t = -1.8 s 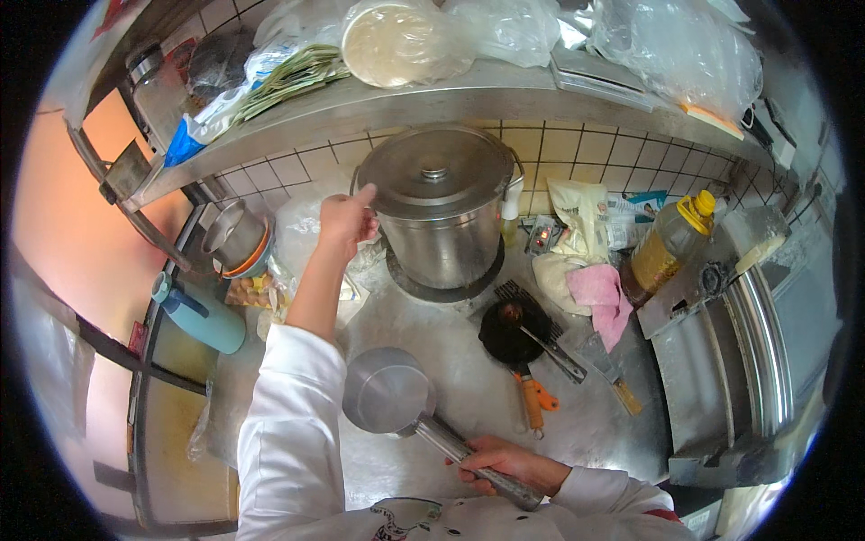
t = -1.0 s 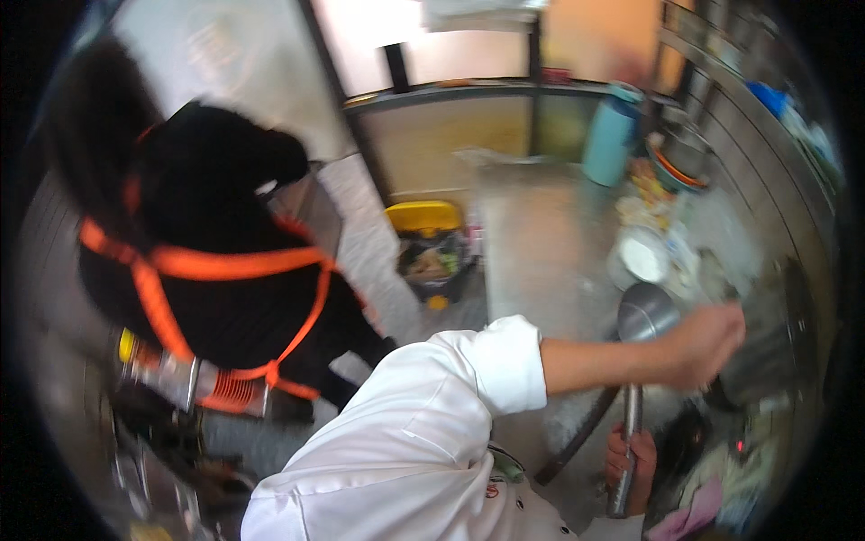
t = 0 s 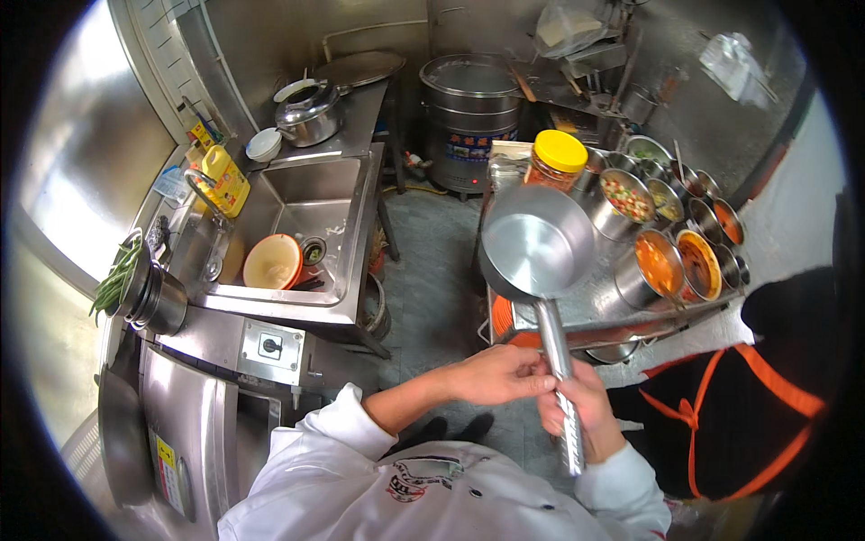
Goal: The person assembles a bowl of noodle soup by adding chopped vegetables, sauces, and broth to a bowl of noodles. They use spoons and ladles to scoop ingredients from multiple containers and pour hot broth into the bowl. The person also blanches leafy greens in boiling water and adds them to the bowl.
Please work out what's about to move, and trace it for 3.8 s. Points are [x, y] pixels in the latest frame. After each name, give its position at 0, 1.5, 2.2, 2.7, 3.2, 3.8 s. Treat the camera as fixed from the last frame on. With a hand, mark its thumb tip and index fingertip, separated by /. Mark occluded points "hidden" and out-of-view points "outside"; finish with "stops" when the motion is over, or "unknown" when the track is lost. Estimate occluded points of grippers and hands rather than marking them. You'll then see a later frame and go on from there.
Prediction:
handful of leafy greens: hidden [627, 156] [627, 156] [627, 156] [627, 156] [634, 183]
left hand: [548, 375]/[539, 370] [416, 100]/[414, 99] [414, 34]/[417, 37] [430, 49]/[433, 45] [493, 88]/[496, 83] [513, 95]/[510, 91]
right hand: [559, 381]/[547, 381] [531, 107]/[538, 114] [523, 61]/[528, 62] [503, 65]/[505, 66] [603, 86]/[608, 91] [622, 175]/[638, 174]

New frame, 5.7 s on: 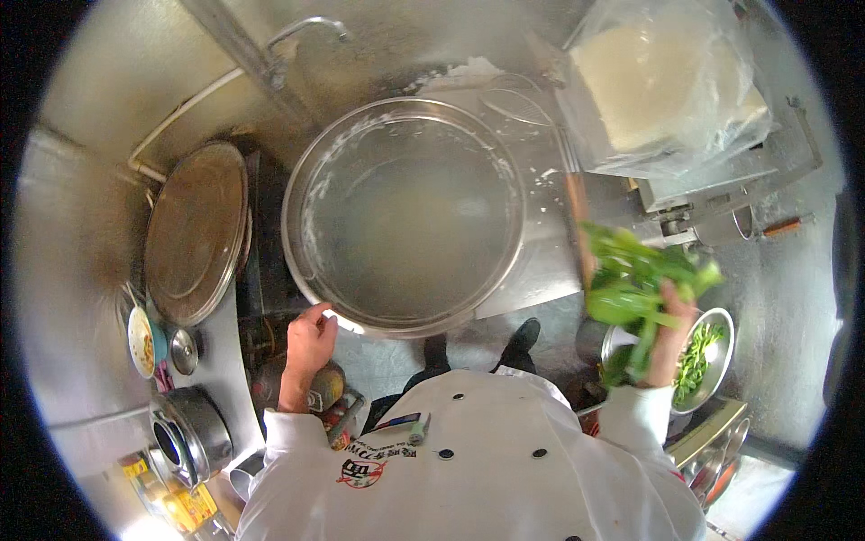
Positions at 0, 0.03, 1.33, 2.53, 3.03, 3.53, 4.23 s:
wire skimmer with wooden handle: [573, 187] [573, 187] [573, 187] [573, 187] [573, 187] [573, 187] [542, 196]
handful of leafy greens: [638, 287] [609, 276] [396, 228] stops
clear plastic cover sheet: [665, 88] [665, 88] [665, 88] [568, 241] [627, 249] [614, 215] [614, 215]
left hand: [339, 314]/[334, 300] [329, 322]/[324, 308] [377, 293]/[370, 255] [552, 233]/[552, 231] [596, 227]/[599, 232] [539, 247]/[517, 238] [540, 231]/[532, 228]
right hand: [678, 291]/[679, 280] [645, 277]/[648, 264] [680, 286]/[664, 284] [588, 273]/[578, 259] [595, 287]/[604, 247] [646, 243]/[647, 225] [774, 94]/[775, 91]

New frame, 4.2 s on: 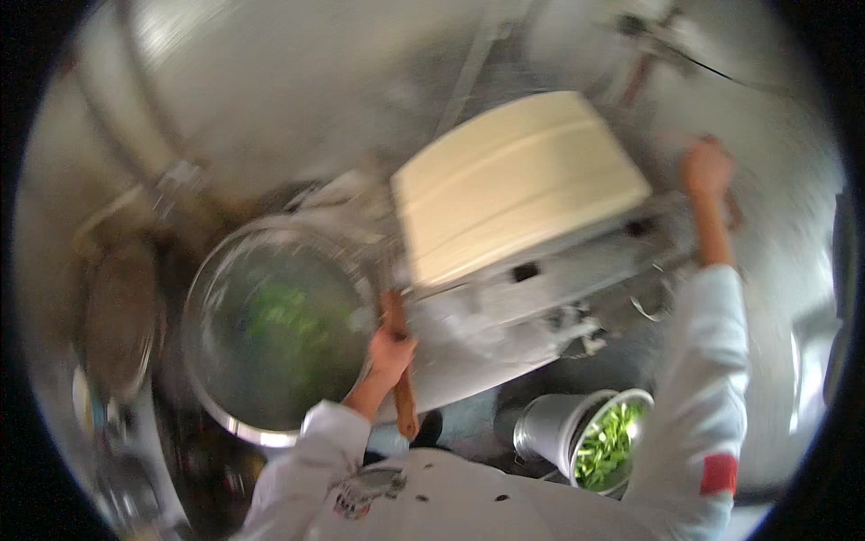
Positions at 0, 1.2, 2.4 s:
wire skimmer with wooden handle: [393, 311] [434, 286] hidden
blue and white bowl of noodles with chopsticks: [85, 403] [85, 403] [61, 385]
left hand: [411, 338]/[405, 334] [441, 324]/[428, 321] [86, 394]/[86, 388]
right hand: [695, 156]/[698, 151] [648, 252]/[647, 229] [240, 417]/[226, 385]

